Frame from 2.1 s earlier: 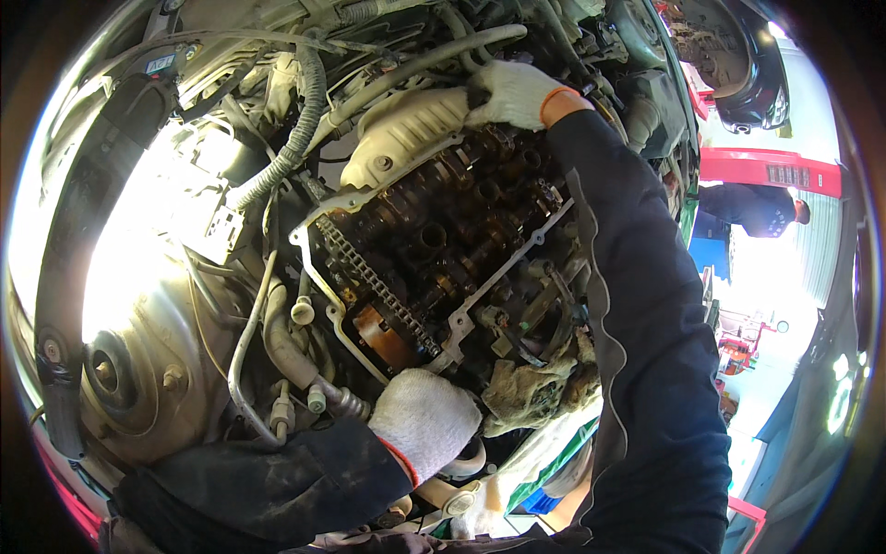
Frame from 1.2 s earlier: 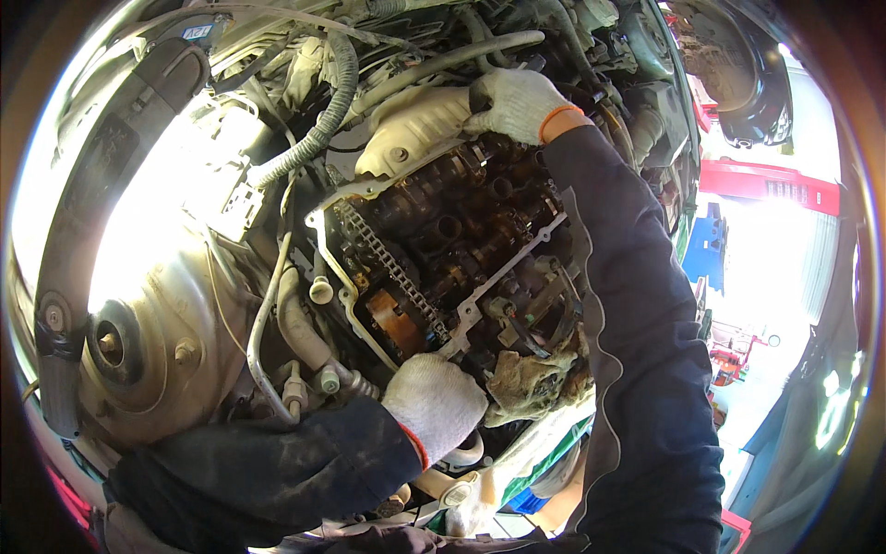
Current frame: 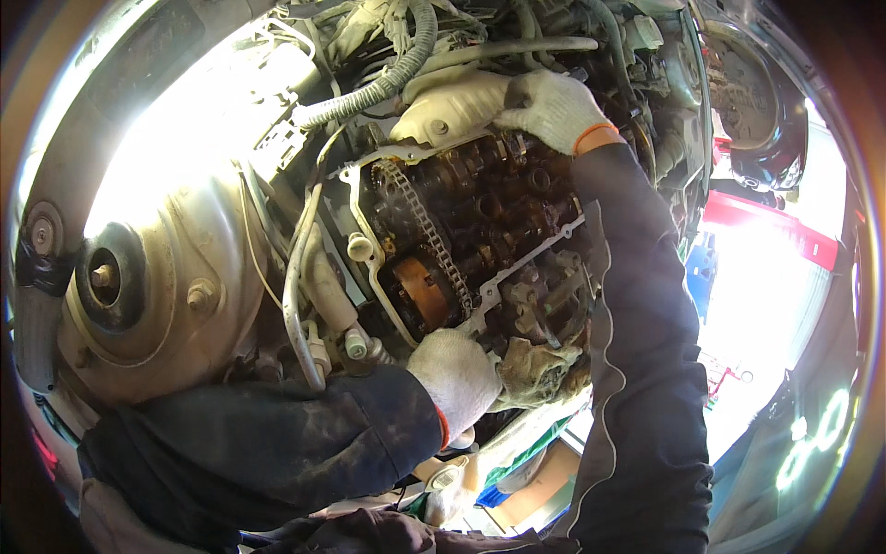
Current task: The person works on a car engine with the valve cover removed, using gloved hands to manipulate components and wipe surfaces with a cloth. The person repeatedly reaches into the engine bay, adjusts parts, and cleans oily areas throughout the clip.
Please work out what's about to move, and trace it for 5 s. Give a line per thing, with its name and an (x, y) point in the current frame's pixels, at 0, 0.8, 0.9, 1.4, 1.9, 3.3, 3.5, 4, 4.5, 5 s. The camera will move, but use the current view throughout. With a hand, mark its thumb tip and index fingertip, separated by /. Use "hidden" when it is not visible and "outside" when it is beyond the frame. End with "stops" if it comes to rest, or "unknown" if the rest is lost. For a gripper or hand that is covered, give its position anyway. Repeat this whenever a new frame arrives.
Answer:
flat metal scraper blade: (514, 100) (515, 100) (526, 103) (511, 100) (514, 104) (469, 115) (460, 123) (461, 118) (458, 115) (447, 118)
right hand: (501, 118)/(522, 100) (500, 124)/(520, 98) (503, 123)/(524, 99) (495, 123)/(515, 103) (498, 125)/(519, 104) (454, 135)/(478, 118) (447, 142)/(474, 122) (433, 147)/(460, 125) (423, 144)/(452, 121) (414, 142)/(446, 120)

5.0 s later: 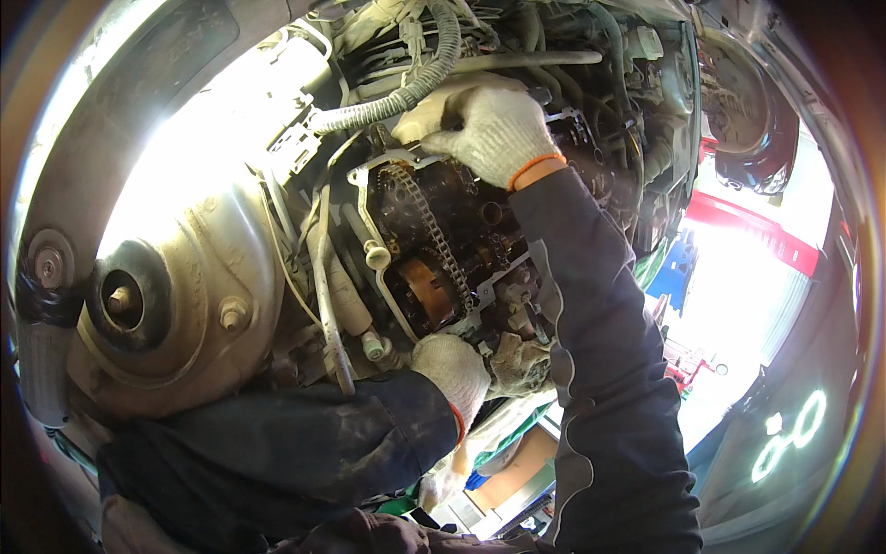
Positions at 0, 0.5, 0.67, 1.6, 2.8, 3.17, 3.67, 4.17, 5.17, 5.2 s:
flat metal scraper blade: (451, 122) (436, 114) (456, 161) (532, 392) (561, 391) (543, 382) (511, 381) (539, 450) (553, 159) (544, 156)
left hand: (468, 418)/(452, 395) (464, 410)/(442, 390) (444, 383)/(432, 383) (434, 380)/(418, 356) (435, 380)/(418, 357) (433, 380)/(417, 356) (435, 381)/(417, 357) (434, 380)/(418, 360) (457, 419)/(438, 386) (459, 419)/(438, 386)
right hand: (418, 144)/(449, 122) (415, 135)/(445, 115) (548, 164)/(564, 154) (536, 396)/(527, 395) (555, 401)/(545, 396) (538, 396)/(540, 392) (502, 396)/(510, 396) (554, 435)/(522, 424) (566, 190)/(558, 174) (559, 182)/(553, 166)

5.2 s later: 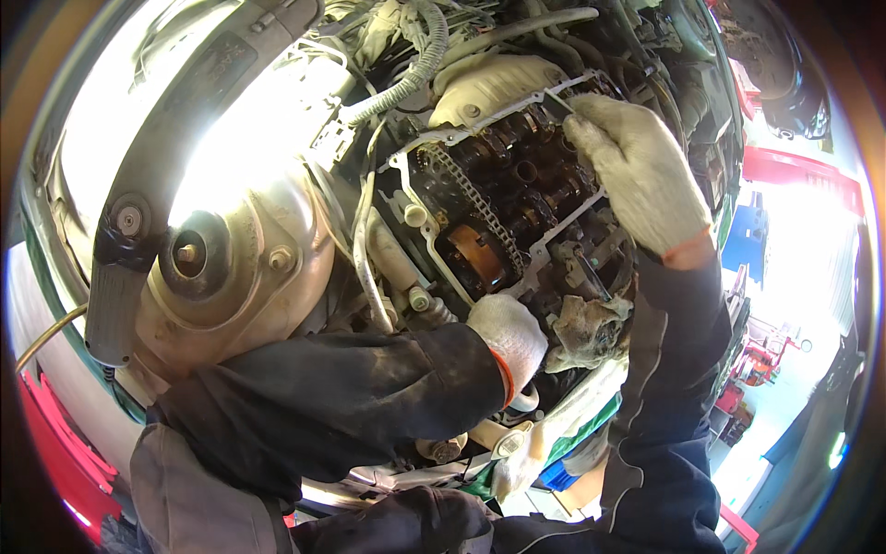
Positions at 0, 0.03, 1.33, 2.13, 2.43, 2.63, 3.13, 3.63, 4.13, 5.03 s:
flat metal scraper blade: (562, 104) (555, 105) (491, 99) (451, 122) (441, 125) (439, 126) hidden hidden hidden hidden
left hand: (527, 394)/(507, 361) (528, 394)/(507, 361) (523, 386)/(524, 368) (537, 392)/(512, 366) (535, 392)/(513, 369) (535, 393)/(515, 370) (533, 392)/(517, 370) (533, 394)/(517, 373) (536, 393)/(518, 373) (542, 387)/(531, 359)
right hand: (579, 128)/(575, 120) (573, 123)/(570, 115) (475, 114)/(491, 94) (451, 131)/(457, 119) (437, 127)/(450, 109) (436, 121)/(450, 108) (432, 132)/(455, 116) (424, 134)/(447, 113) (418, 133)/(438, 119) (650, 169)/(640, 163)

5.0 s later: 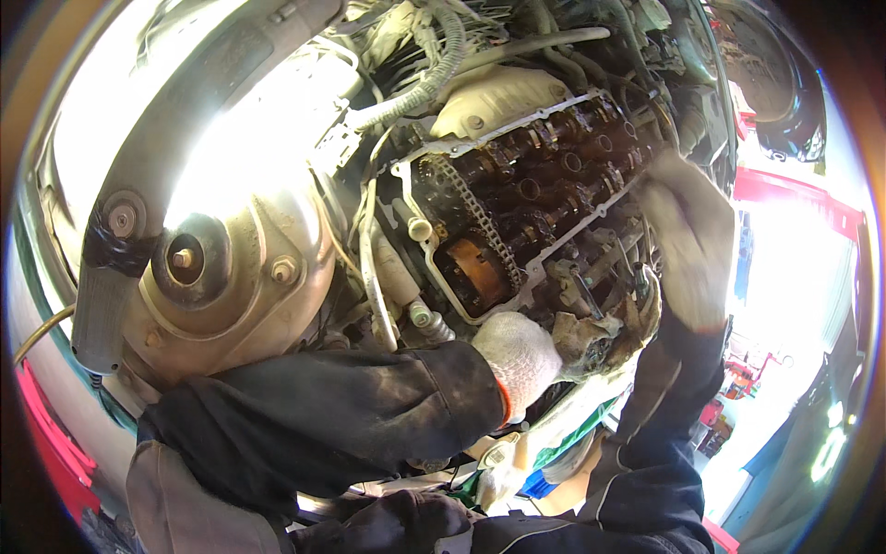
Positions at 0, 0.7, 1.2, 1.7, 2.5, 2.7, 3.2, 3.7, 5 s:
flat metal scraper blade: hidden (620, 325) (618, 336) (591, 340) (422, 117) (442, 125) (436, 134) (439, 134) (451, 129)
left hand: (531, 401)/(520, 372) (579, 360)/(609, 313) (570, 361)/(607, 312) (553, 361)/(580, 326) (396, 123)/(419, 112) (419, 126)/(430, 116) (412, 141)/(421, 134) (417, 138)/(425, 131) (421, 130)/(430, 130)
right hand: (654, 197)/(644, 190) (700, 364)/(677, 351) (569, 419)/(555, 418) (564, 410)/(550, 413) (569, 406)/(552, 408) (567, 407)/(552, 409) stops

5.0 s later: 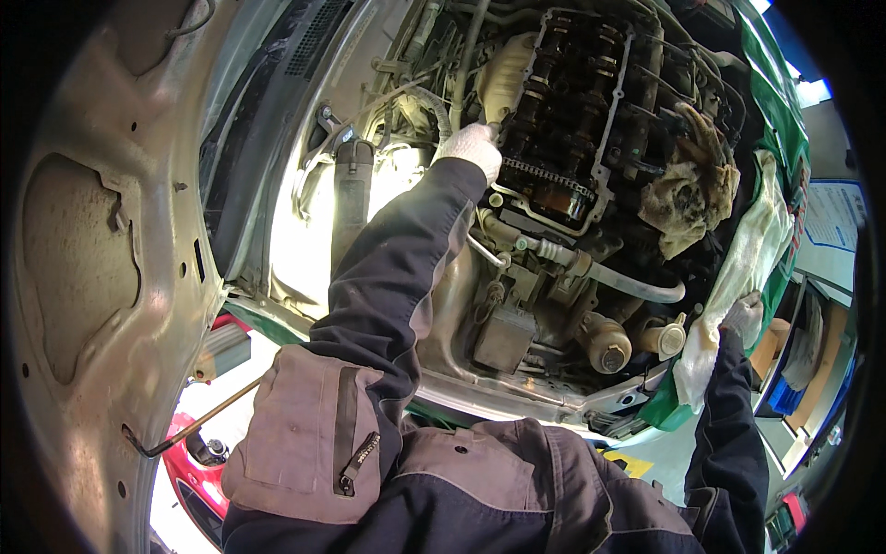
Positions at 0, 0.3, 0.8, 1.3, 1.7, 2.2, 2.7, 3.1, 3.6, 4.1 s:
flat metal scraper blade: (501, 126) (502, 127) (504, 123) (505, 120) (505, 121) (506, 120) (507, 117) (504, 123) (510, 115) (512, 107)

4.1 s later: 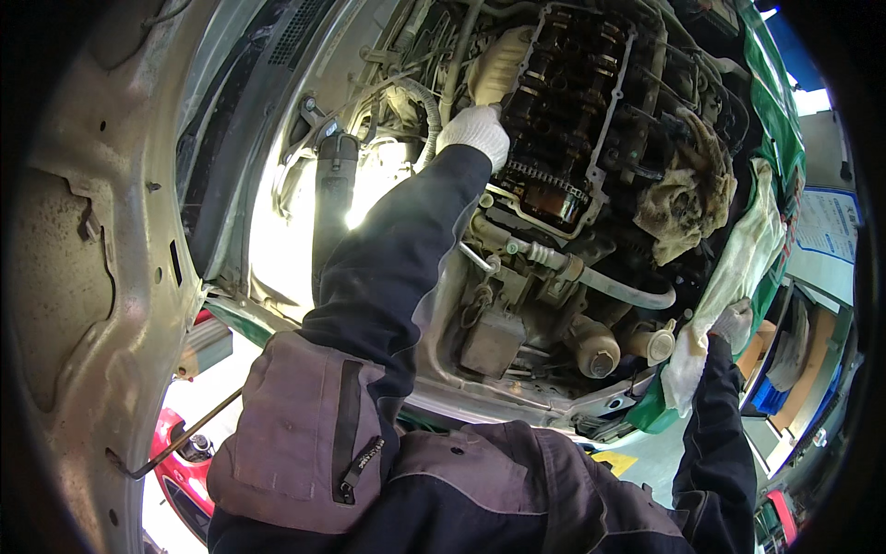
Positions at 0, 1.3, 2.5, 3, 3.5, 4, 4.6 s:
flat metal scraper blade: (505, 102) (510, 95) (514, 87) (515, 88) (518, 75) (523, 62) (525, 50)
left hand: (491, 132)/(493, 117) (496, 126)/(497, 116) (502, 125)/(498, 117) (504, 121)/(499, 112) (503, 105)/(500, 94) (507, 88)/(505, 80) (508, 72)/(506, 63)

